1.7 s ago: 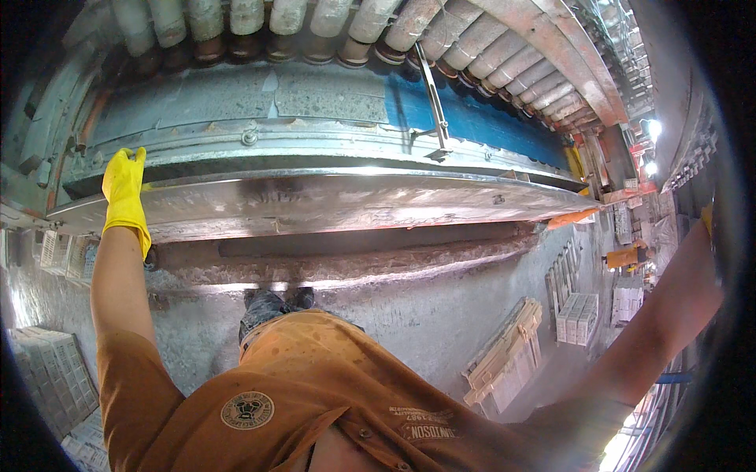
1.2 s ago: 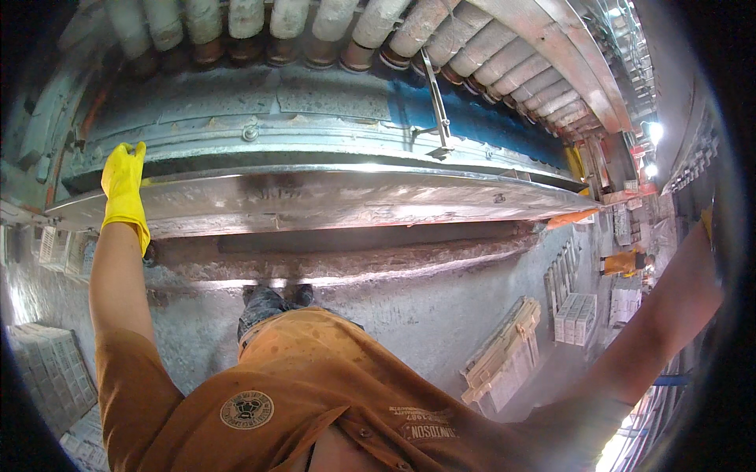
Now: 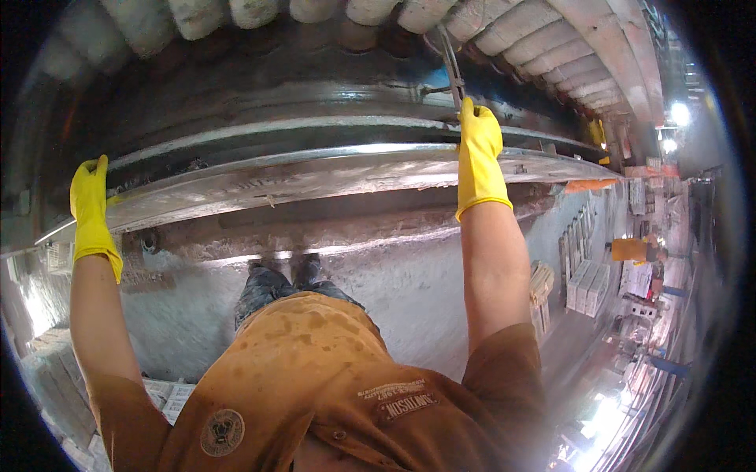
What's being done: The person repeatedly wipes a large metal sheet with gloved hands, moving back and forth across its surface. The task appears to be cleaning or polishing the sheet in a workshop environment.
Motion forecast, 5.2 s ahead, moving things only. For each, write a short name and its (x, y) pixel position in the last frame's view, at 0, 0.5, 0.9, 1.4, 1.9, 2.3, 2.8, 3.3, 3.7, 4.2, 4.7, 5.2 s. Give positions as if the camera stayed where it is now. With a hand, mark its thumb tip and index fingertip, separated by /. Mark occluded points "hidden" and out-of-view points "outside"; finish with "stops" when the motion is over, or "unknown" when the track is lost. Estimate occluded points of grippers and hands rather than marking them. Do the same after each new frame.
right hand: (468, 98)/(470, 113) (465, 97)/(471, 112) (463, 97)/(470, 109) (465, 97)/(487, 98) (460, 101)/(476, 109) (461, 101)/(473, 113) (458, 102)/(479, 107) (461, 102)/(473, 115) (462, 102)/(476, 110) stops

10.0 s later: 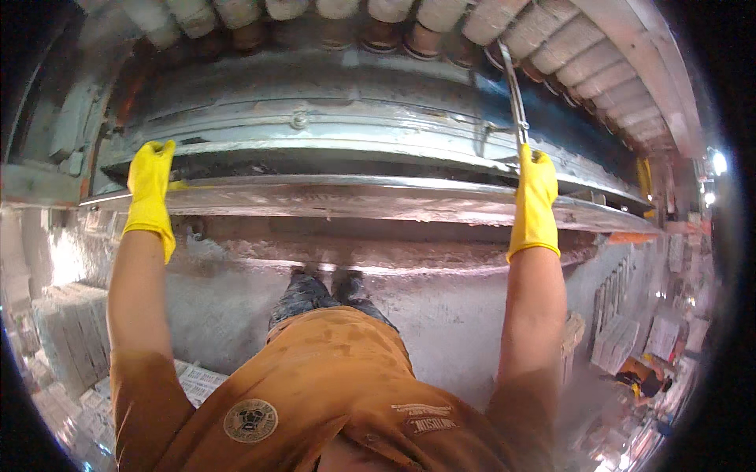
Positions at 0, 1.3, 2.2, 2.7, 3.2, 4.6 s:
right hand: (523, 145)/(534, 155) (526, 141)/(532, 156) (524, 144)/(530, 158) (522, 145)/(527, 159) (540, 150)/(556, 158) (534, 159)/(547, 174)

